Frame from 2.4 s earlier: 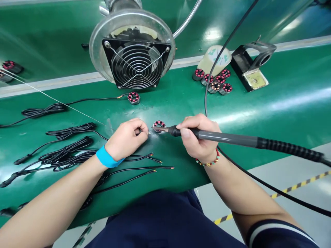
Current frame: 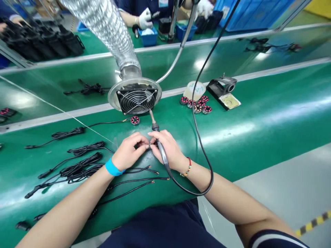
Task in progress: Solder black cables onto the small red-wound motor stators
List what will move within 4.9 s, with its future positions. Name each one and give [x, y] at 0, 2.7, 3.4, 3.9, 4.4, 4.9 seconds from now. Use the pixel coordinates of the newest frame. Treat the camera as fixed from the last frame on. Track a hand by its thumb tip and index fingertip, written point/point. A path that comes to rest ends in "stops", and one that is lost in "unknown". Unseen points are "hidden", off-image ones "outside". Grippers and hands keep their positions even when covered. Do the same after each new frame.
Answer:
thin silver solder wire: [62, 112] [81, 126] stops
left hand: [147, 143]/[147, 146] [6, 137]/[6, 133] [142, 147]/[142, 147] [141, 147]/[143, 150] [144, 145]/[146, 149] [144, 145]/[148, 148]

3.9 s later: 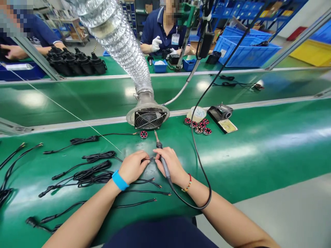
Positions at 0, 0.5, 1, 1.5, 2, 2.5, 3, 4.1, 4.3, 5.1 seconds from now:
grey soldering iron: [163, 161] [165, 160] [165, 158] [166, 157] [162, 158] [172, 157] [193, 160] [173, 159] [166, 159] [163, 160]
right hand: [158, 159]/[152, 151] [158, 160]/[153, 150] [158, 158]/[154, 148] [161, 156]/[156, 147] [157, 157]/[151, 152] [163, 153]/[159, 144] [172, 155]/[172, 158] [161, 153]/[157, 145] [158, 155]/[154, 146] [157, 160]/[152, 148]

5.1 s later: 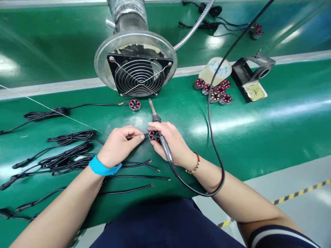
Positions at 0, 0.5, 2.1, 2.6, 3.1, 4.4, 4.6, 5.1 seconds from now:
grey soldering iron: [163, 141] [162, 142] hidden hidden [186, 127] [176, 157] [181, 158] [187, 150]
red-wound motor stator: [154, 136] [152, 139] hidden hidden hidden outside stops
red-wound motor stator: [134, 105] [134, 105] hidden hidden [111, 34] outside stops
bundled black cable: [72, 137] [75, 140] hidden hidden [46, 73] hidden hidden hidden
bundled black cable: [47, 114] [47, 114] hidden hidden [79, 82] outside stops

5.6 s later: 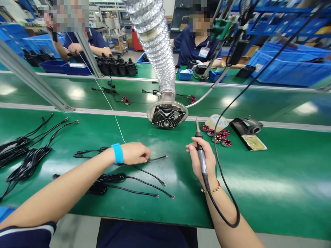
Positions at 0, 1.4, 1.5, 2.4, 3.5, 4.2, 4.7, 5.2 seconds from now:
grey soldering iron: [202, 158] [195, 157] [192, 158] [181, 161] [182, 159] [183, 160] [183, 160] [192, 157]
red-wound motor stator: hidden [183, 155] [184, 155] [174, 153] [173, 154] [174, 153] [177, 153] [176, 151]
bundled black cable: [103, 152] [113, 148] [114, 147] [124, 147] [124, 146] [124, 146] [119, 147] [133, 145]
thin silver solder wire: [103, 93] [103, 93] [103, 93] [103, 93] [136, 111] [132, 116] stops
left hand: [144, 159]/[145, 161] [160, 152]/[158, 159] [161, 153]/[158, 160] [172, 149]/[166, 154] [168, 145]/[165, 148] [167, 147]/[166, 150] [162, 160]/[160, 159] [172, 156]/[168, 158]
right hand: [190, 146]/[190, 139] [186, 155]/[188, 145] [181, 156]/[185, 144] [175, 157]/[171, 146] [172, 158]/[172, 147] [171, 158]/[175, 145] [179, 159]/[174, 146] [178, 155]/[182, 143]

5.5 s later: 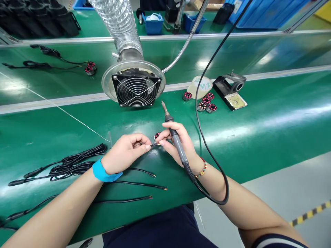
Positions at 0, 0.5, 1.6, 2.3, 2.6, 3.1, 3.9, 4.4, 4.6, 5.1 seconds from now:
grey soldering iron: [177, 141] [175, 142] [189, 143] [191, 140] [173, 145] [172, 145] [175, 142] [206, 147] [203, 147] [201, 146]
bundled black cable: [84, 154] [84, 155] [83, 151] [87, 149] [88, 150] [83, 151] [83, 151] [88, 149] stops
thin silver solder wire: [59, 108] [59, 108] [68, 113] [81, 118] [78, 119] [73, 115] [73, 112] [85, 119] [86, 120] [87, 121]
left hand: [153, 146]/[150, 148] [150, 141]/[153, 138] [150, 138]/[149, 142] [151, 138]/[149, 141] [152, 143]/[151, 148] [150, 144]/[150, 146] [149, 140]/[150, 145] [149, 139]/[149, 142] stops
right hand: [159, 142]/[162, 126] [155, 143]/[161, 126] [168, 135]/[163, 124] [170, 135]/[169, 124] [157, 143]/[156, 130] [157, 144]/[155, 130] [162, 137]/[158, 124] [175, 139]/[174, 140] [174, 139]/[174, 141] [172, 140]/[173, 142]

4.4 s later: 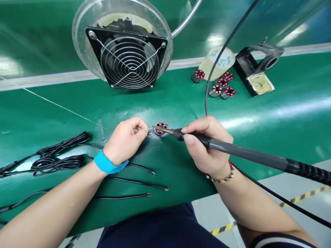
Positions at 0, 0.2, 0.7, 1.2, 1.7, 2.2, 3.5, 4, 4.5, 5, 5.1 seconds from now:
grey soldering iron: [230, 149] [225, 148] [221, 146] [193, 141] [169, 138] [167, 137] [171, 136] [184, 134] [213, 144] [226, 152] [223, 155]
bundled black cable: [65, 144] [64, 144] [66, 144] [63, 145] [56, 150] [52, 154] [57, 145] [56, 144] [61, 138] [62, 141] [61, 143]
thin silver solder wire: [52, 103] [54, 105] [57, 106] [53, 102] [28, 91] [10, 83] [33, 83] [44, 80] [51, 93] [56, 95] [56, 95]
right hand: [182, 134]/[181, 135] [180, 134]/[180, 136] [177, 134]/[178, 137] [166, 130]/[162, 111] [158, 127]/[148, 114] [157, 132]/[149, 118] [156, 129]/[147, 115] [167, 124]/[159, 109] [174, 133]/[183, 125] [177, 136]/[183, 140] [176, 138]/[181, 141]

